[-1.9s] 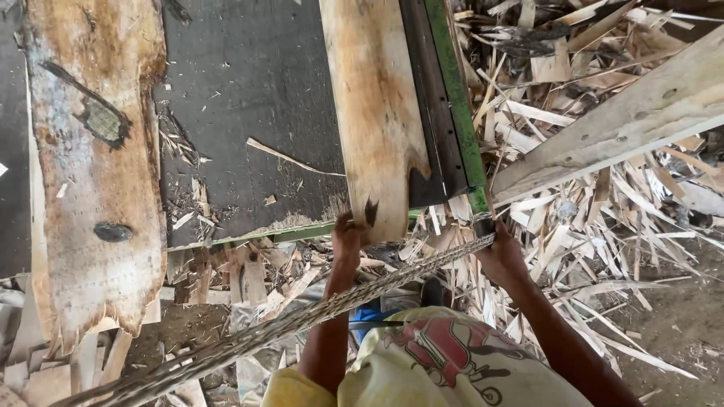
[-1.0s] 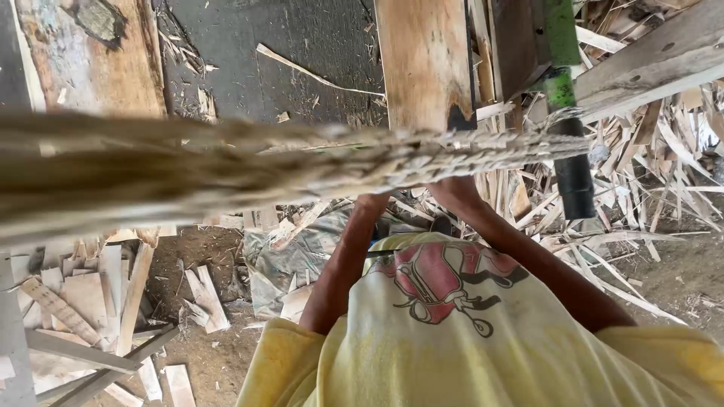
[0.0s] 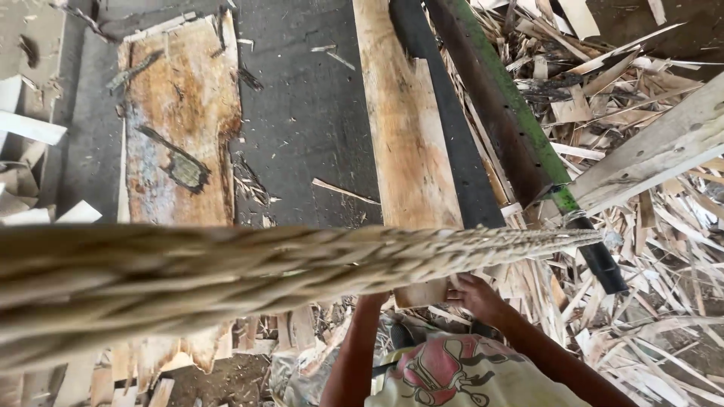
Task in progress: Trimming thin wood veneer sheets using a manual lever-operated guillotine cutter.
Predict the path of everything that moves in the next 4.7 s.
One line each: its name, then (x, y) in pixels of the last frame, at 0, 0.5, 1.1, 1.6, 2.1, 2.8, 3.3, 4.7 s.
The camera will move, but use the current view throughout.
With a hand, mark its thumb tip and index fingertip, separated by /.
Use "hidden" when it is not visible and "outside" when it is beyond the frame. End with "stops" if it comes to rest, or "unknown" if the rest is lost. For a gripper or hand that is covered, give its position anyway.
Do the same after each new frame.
narrow veneer strip: (407, 141) (380, 166) (320, 170) (159, 256) (67, 267) outside stops
wide brown veneer sheet with ragged end: (181, 187) (181, 187) (181, 187) (181, 187) (181, 187) (217, 223) (228, 212) (222, 212)
dark bark knot piece: (184, 170) (184, 170) (184, 170) (184, 170) (184, 170) (184, 170) (214, 186) hidden
left hand: (397, 260)/(401, 250) (390, 262)/(391, 249) (362, 256)/(352, 245) (179, 329)/(170, 326) (81, 370)/(78, 375) (203, 321)/(181, 324) (231, 274)/(200, 279) (213, 284)/(180, 289)
right hand: (456, 279)/(447, 277) (433, 287)/(438, 268) (431, 283)/(425, 271) (305, 273)/(292, 259) (80, 362)/(64, 338) (269, 250)/(269, 232) (248, 210)/(234, 181) (358, 139)/(362, 148)

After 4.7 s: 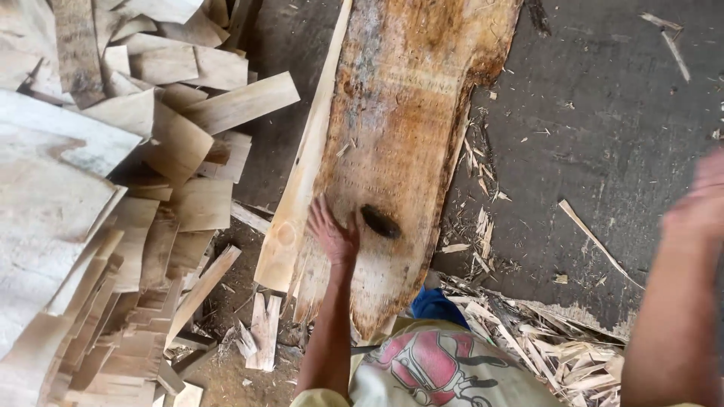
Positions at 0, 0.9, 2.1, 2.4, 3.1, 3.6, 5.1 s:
wide brown veneer sheet with ragged end: (402, 136) (446, 121) (513, 145) (518, 155) (557, 212) (601, 258) (546, 229)
left hand: (352, 209)/(318, 194) (387, 241)/(389, 238) (430, 252)/(431, 246) (438, 256)/(438, 252) (462, 312)/(462, 302) (510, 379)/(496, 375) (439, 321)/(438, 304)
right hand: (684, 169)/(681, 184) (377, 197)/(398, 187) (536, 287)/(548, 276) (533, 298)/(541, 283) (548, 346)/(568, 334) (545, 353)/(541, 342) (536, 353)/(544, 350)

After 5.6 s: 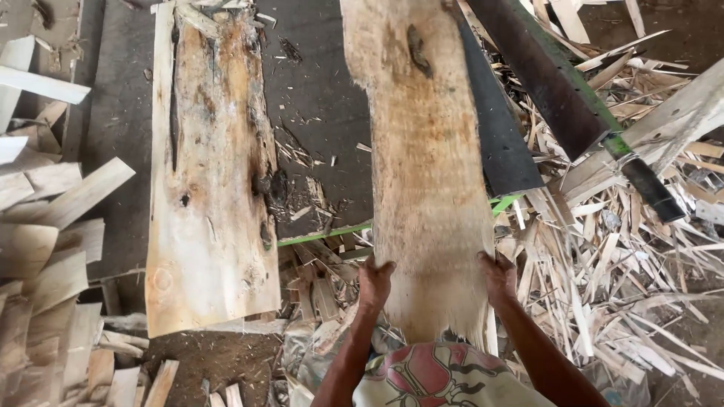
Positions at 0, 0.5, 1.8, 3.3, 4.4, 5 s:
wide brown veneer sheet with ragged end: (424, 158) (438, 154) (477, 162) (455, 148) (439, 119) (453, 111)
green cutter blade lever with black handle: (560, 79) (560, 79) (579, 62) (572, 59) (552, 66) (554, 63)
left hand: (392, 263)/(392, 250) (421, 263)/(416, 252) (466, 261)/(458, 251) (432, 222)/(429, 216) (424, 222)/(421, 219) (445, 228)/(442, 222)
right hand: (479, 254)/(480, 259) (542, 215)/(539, 211) (635, 185)/(623, 152) (621, 189)/(620, 150) (604, 192)/(599, 167) (610, 190)/(609, 153)

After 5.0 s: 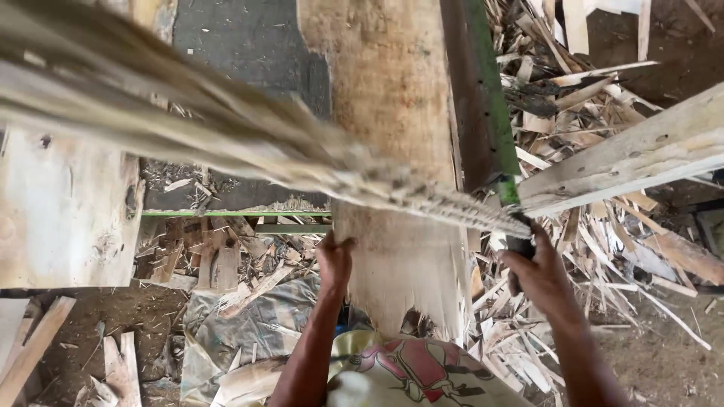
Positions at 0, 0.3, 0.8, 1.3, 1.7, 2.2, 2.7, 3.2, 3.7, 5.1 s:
wide brown veneer sheet with ragged end: (390, 119) (368, 106) (374, 136) (395, 151) (391, 150) (390, 110) (393, 103) (391, 110) (391, 114) (391, 102)
green cutter blade lever with black handle: (489, 102) (499, 107) (511, 116) (506, 107) (503, 94) (523, 87) (530, 76) (522, 84) (490, 116) (484, 117)
left hand: (351, 240)/(350, 233) (341, 245)/(338, 247) (336, 227)/(334, 221) (355, 227)/(350, 222) (350, 210)/(347, 213) (346, 206)/(344, 195) (351, 204)/(347, 199) (352, 202)/(348, 201) (350, 203)/(351, 194) (351, 176)/(345, 166)
right hand: (500, 252)/(518, 212) (508, 254)/(518, 216) (527, 245)/(535, 215) (521, 244)/(527, 220) (511, 243)/(522, 213) (512, 247)/(516, 219) (513, 243)/(519, 212) (512, 246)/(519, 218) (481, 258)/(496, 237) (469, 259)/(483, 240)

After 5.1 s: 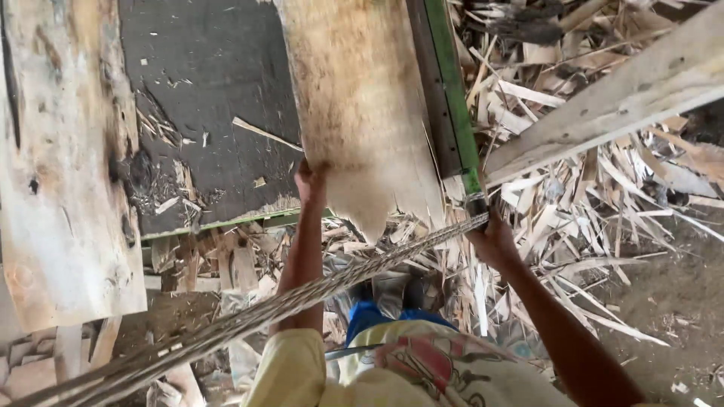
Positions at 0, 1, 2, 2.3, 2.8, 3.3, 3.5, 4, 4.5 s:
wide brown veneer sheet with ragged end: (356, 85) (365, 142) (338, 138) (327, 130) (332, 122) (349, 130) (342, 133) (368, 179) (308, 158)
green cutter blade lever with black handle: (450, 90) (436, 125) stops
left hand: (331, 173)/(324, 164) (365, 236)/(337, 210) (366, 233)/(337, 209) (363, 228)/(334, 206) (343, 246)/(304, 232) (329, 260)/(316, 248) (327, 260)/(319, 255) (392, 242)/(405, 237) (284, 275)/(304, 251)
right hand: (470, 238)/(483, 215) (434, 194)/(441, 198) (494, 290)/(495, 298) (470, 283)/(478, 286) (443, 246)/(447, 236) (429, 255)/(435, 239) (419, 260)/(437, 225) (385, 302)/(380, 260) (337, 298)/(341, 252)

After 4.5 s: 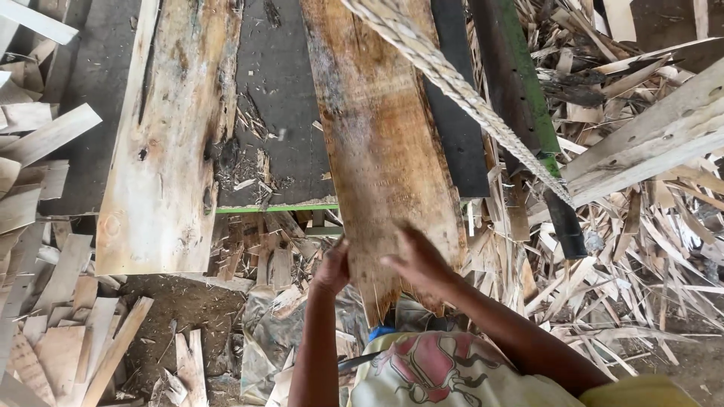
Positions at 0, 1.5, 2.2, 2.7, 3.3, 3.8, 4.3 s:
wide brown veneer sheet with ragged end: (379, 136) (400, 114) (404, 117) (406, 117) (408, 125) (397, 135) (395, 125)
green cutter blade lever with black handle: (523, 90) (528, 50) (526, 53) (500, 88) (560, 65) (565, 91) (541, 69)
left hand: (337, 238)/(352, 227) (376, 250)/(363, 238) (377, 220)/(372, 205) (377, 217)/(369, 211) (371, 195)/(362, 184) (354, 204)/(347, 207) (355, 166)/(348, 169)
right hand: (386, 257)/(395, 217) (563, 200)/(549, 186) (538, 214)/(548, 186) (507, 233)/(520, 222) (541, 199)/(552, 184) (563, 185)/(557, 175) (579, 220)/(550, 215)

